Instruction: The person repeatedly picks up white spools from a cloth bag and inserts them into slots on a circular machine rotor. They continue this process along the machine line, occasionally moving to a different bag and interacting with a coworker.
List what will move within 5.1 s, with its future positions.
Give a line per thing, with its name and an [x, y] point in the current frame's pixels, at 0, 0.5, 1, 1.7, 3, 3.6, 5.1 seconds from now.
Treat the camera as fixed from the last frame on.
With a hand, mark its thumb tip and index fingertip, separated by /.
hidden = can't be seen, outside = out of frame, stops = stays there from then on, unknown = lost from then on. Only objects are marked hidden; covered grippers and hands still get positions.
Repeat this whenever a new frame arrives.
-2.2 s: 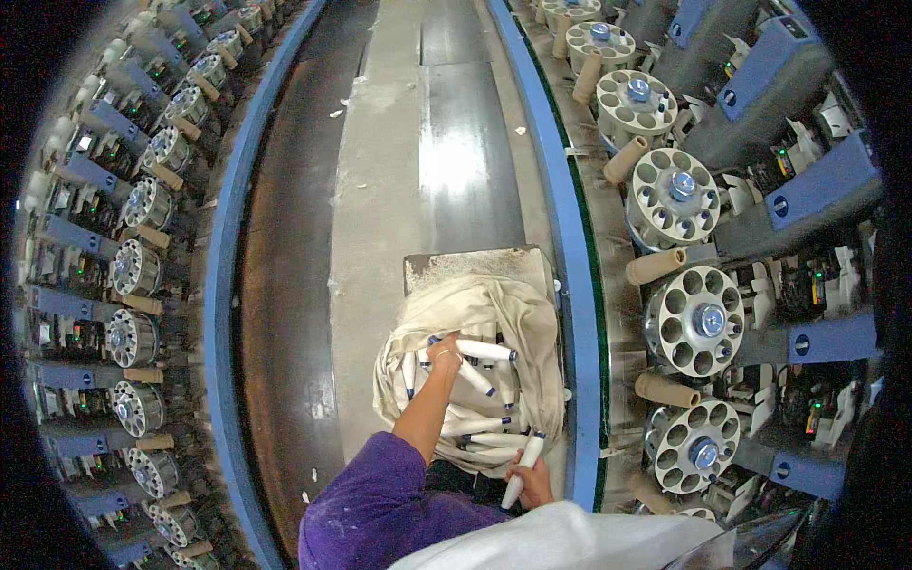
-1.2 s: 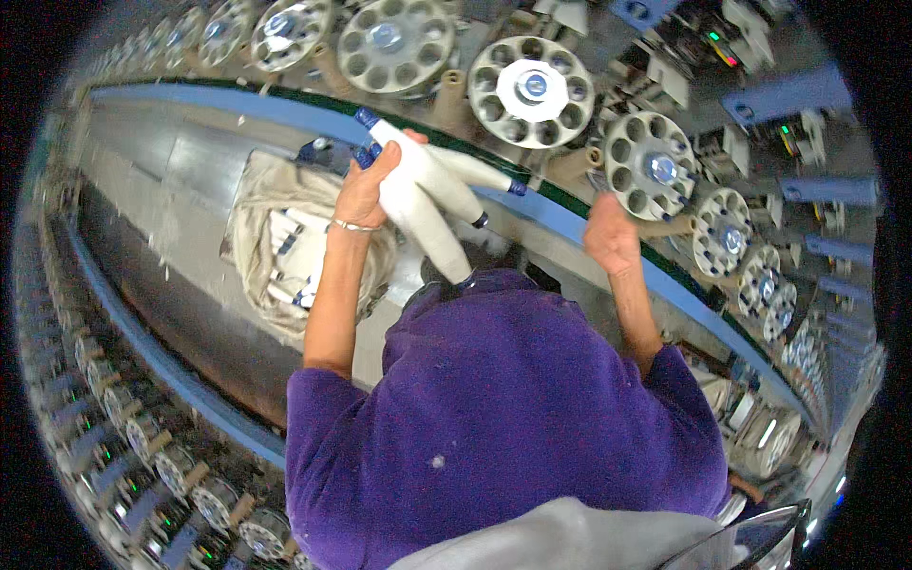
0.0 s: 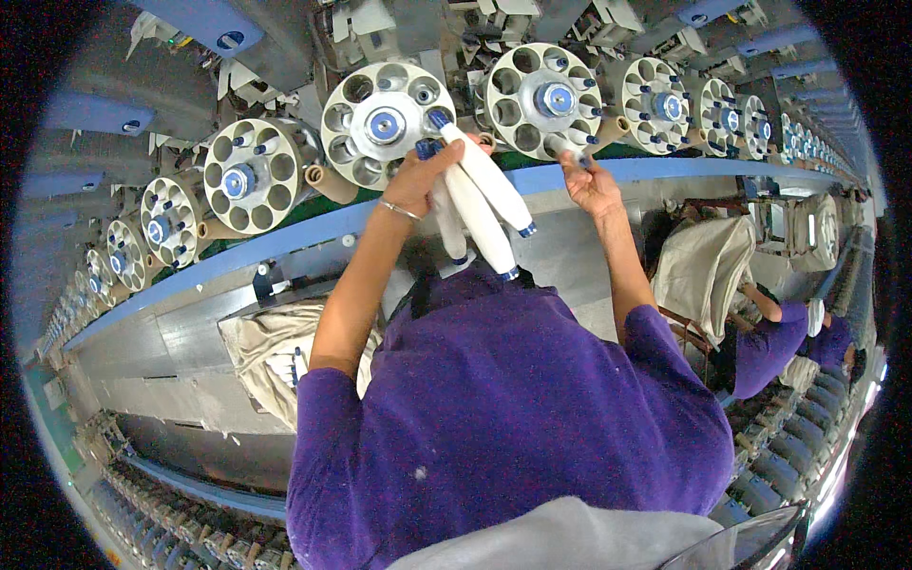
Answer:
bunch of white spools: [473, 197] [443, 172] [481, 139] [512, 104] [506, 79] hidden hidden
white spool with blue tip: [487, 177] [505, 172] [536, 132] hidden hidden hidden hidden
left hand: [462, 148]/[474, 141] [433, 107]/[438, 116] [478, 80]/[484, 78] [526, 80]/[522, 79] [510, 17]/[511, 2] [513, 46]/[520, 31] [289, 365]/[288, 362]
right hand: [585, 146]/[561, 152] [504, 195]/[504, 179] [527, 114]/[530, 122] [557, 68]/[548, 84] [582, 55]/[584, 72] [601, 81]/[598, 91] [354, 346]/[364, 338]

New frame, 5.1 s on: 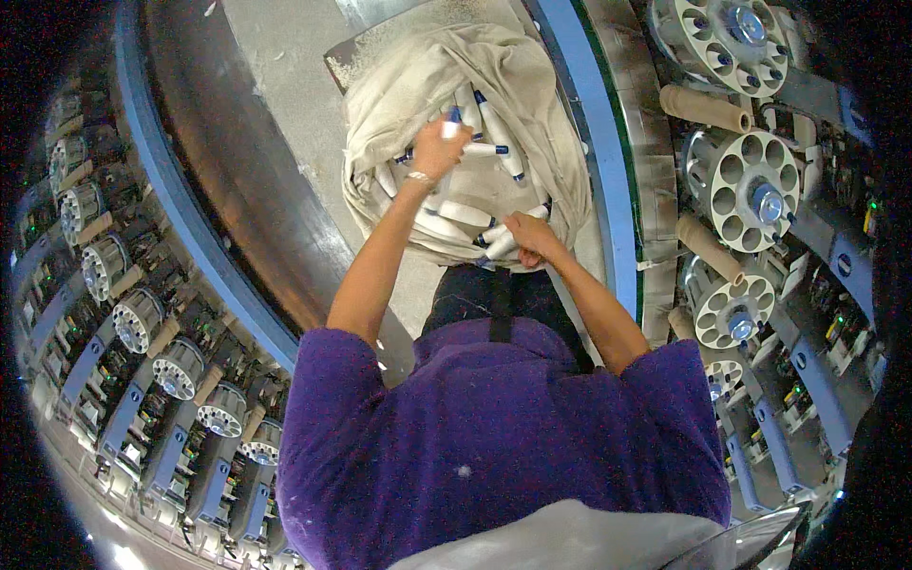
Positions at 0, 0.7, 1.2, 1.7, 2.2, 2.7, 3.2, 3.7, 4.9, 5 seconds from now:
bunch of white spools: [447, 150] [414, 228] [499, 172] [692, 350] [711, 354] [722, 339] [732, 352] [745, 335] hidden hidden
white spool with blue tip: [510, 239] [616, 215] [683, 239] [704, 312] [712, 353] hidden hidden hidden hidden hidden
white spool with blue tip: hidden hidden hidden hidden [712, 365] [710, 343] [721, 357] hidden hidden hidden
left hand: [463, 136]/[463, 129] [428, 181]/[406, 192] [509, 133]/[510, 131] [724, 332]/[719, 325] [746, 343]/[737, 335] [755, 329]/[749, 326] [764, 351]/[750, 350] [780, 329]/[769, 328] [721, 326]/[729, 326] [699, 335]/[699, 332]
right hand: [507, 220]/[512, 224] [597, 242]/[615, 215] [677, 286]/[680, 241] [691, 416]/[687, 416] [712, 362]/[710, 349] [699, 354]/[705, 344] [731, 353]/[727, 335] [711, 330]/[724, 330] [710, 327]/[706, 323] [712, 363]/[708, 358]

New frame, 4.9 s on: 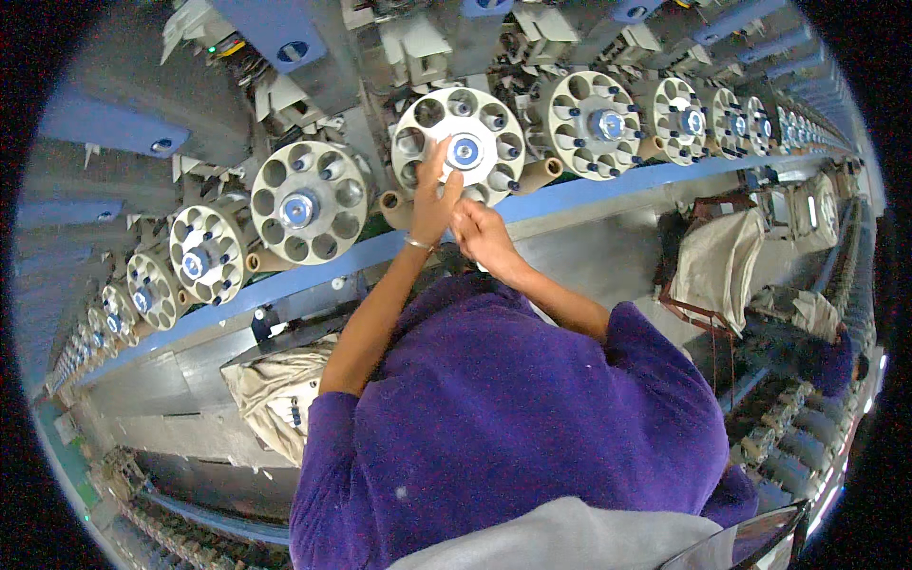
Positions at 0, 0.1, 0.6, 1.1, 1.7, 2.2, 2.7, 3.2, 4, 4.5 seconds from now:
beige cloth bag: [282, 399] [282, 399] [282, 399] [282, 399] [284, 421] [250, 445] [273, 418] [254, 409] stops
bunch of white spools: hidden hidden hidden hidden hidden hidden [316, 417] [302, 432] [282, 396] [269, 425]
white spool with blue tip: hidden hidden hidden hidden hidden hidden [282, 380] [276, 369] [239, 348] [263, 353]
left hand: [461, 183]/[464, 165] [478, 214]/[481, 206] [463, 147]/[459, 128] [354, 301]/[344, 299] [304, 448]/[292, 445] [240, 479]/[238, 479] [316, 420]/[321, 425] [281, 428]/[287, 429] [271, 376]/[278, 388] [239, 419]/[246, 402]
right hand: [455, 213]/[451, 219] [497, 204]/[493, 210] [567, 111]/[569, 105] [602, 98]/[619, 90] [346, 358]/[315, 329] [311, 341]/[287, 329] [298, 379]/[282, 367] [290, 370]/[274, 357] [258, 369]/[254, 349] [276, 350]/[282, 356]

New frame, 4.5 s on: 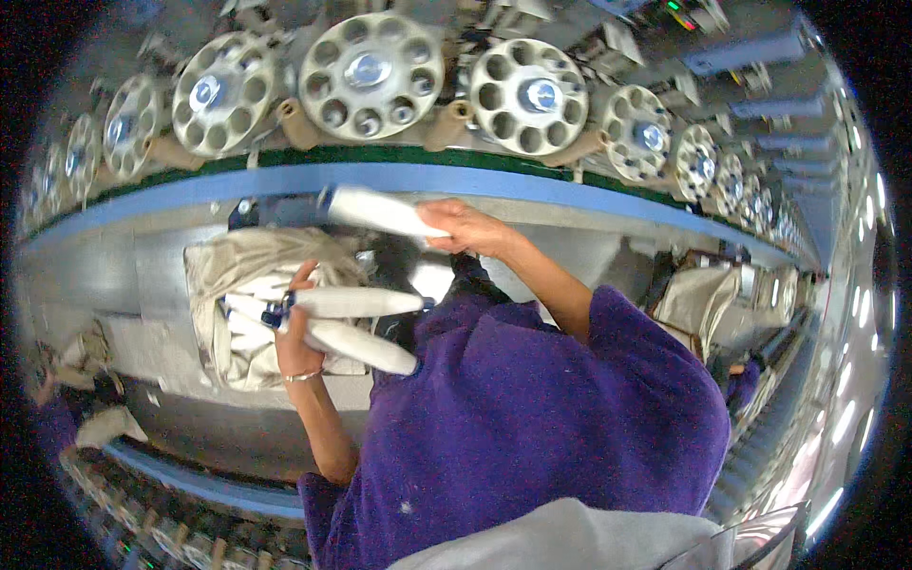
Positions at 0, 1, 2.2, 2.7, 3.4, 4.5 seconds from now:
bunch of white spools: [349, 322] [574, 151] [569, 119] [569, 108] [558, 104] hidden
white spool with blue tip: [385, 214] [627, 148] hidden hidden hidden hidden
left hand: [302, 304]/[310, 283] [592, 98]/[575, 101] [576, 57]/[586, 73] [604, 85]/[601, 68] [567, 35]/[570, 58] [556, 53]/[554, 48]
right hand: [420, 212]/[410, 227] [637, 145]/[614, 145] [647, 129]/[639, 134] [587, 130]/[575, 114] [578, 103]/[580, 113] [650, 135]/[658, 125]

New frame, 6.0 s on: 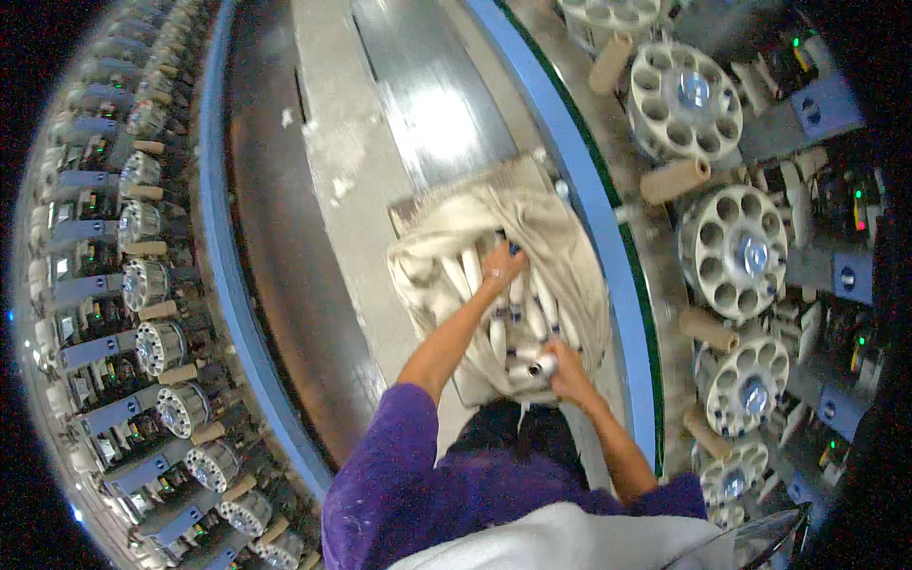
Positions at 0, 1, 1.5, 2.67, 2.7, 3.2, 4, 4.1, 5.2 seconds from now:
bunch of white spools: [506, 292] [636, 399] [682, 490] [717, 485] [718, 484] [731, 470] [721, 499] [747, 470] [741, 491]
white spool with blue tip: [539, 369] [663, 390] [684, 492] hidden hidden hidden hidden hidden hidden
left hand: [520, 250]/[505, 248] [670, 364]/[672, 354] [723, 472]/[711, 471] [730, 487]/[730, 482] [730, 488]/[731, 482] [759, 470]/[743, 470] [737, 497]/[732, 499] [780, 462]/[772, 461] [843, 394]/[836, 404]
right hand: [546, 372]/[549, 350] [661, 413]/[647, 411] [689, 503]/[685, 486] [717, 517]/[714, 511] [717, 517]/[715, 512] [729, 491]/[721, 495] [747, 492]/[740, 486] [739, 491]/[733, 486] [750, 487]/[740, 482]

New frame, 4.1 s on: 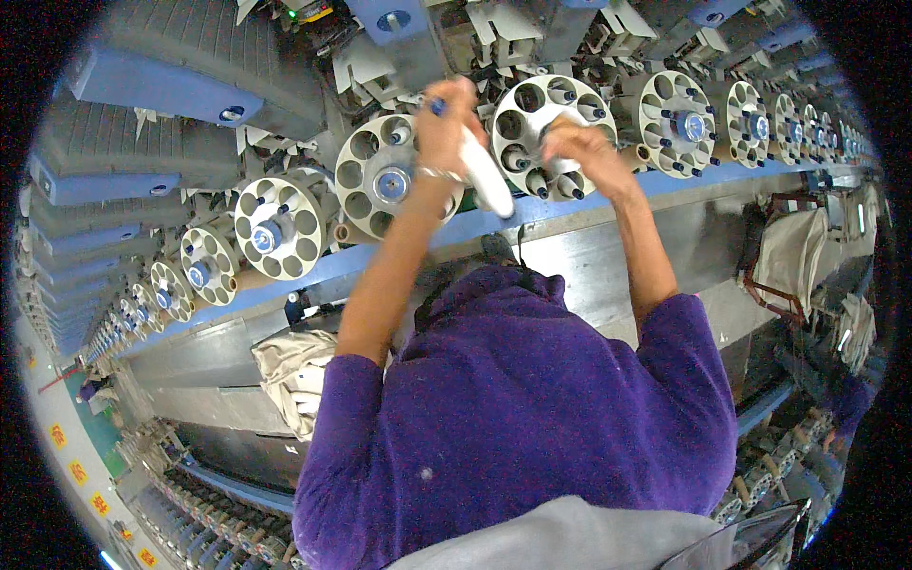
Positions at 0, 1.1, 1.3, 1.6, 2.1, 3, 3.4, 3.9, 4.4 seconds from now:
bunch of white spools: [477, 165] [507, 172] [516, 121] [528, 117] hidden hidden hidden hidden hidden
bunch of white spools: hidden hidden hidden hidden hidden [337, 403] [307, 392] [311, 409] [289, 371]
white spool with blue tip: hidden hidden hidden hidden hidden [318, 356] [323, 316] [293, 313] [308, 326]
left hand: [470, 94]/[478, 103] [293, 71]/[306, 79] [295, 66]/[304, 76] [365, 78]/[380, 87] [360, 329]/[352, 320] [342, 391]/[340, 389] [319, 384]/[317, 376] [325, 390]/[322, 388] [272, 355]/[277, 345]
right hand: [549, 140]/[544, 149] [494, 161]/[494, 175] [503, 139]/[504, 130] [510, 124]/[508, 121] [572, 112]/[577, 93] [332, 359]/[316, 345] [336, 338]/[326, 318] [300, 323]/[301, 317] [330, 336]/[346, 341]

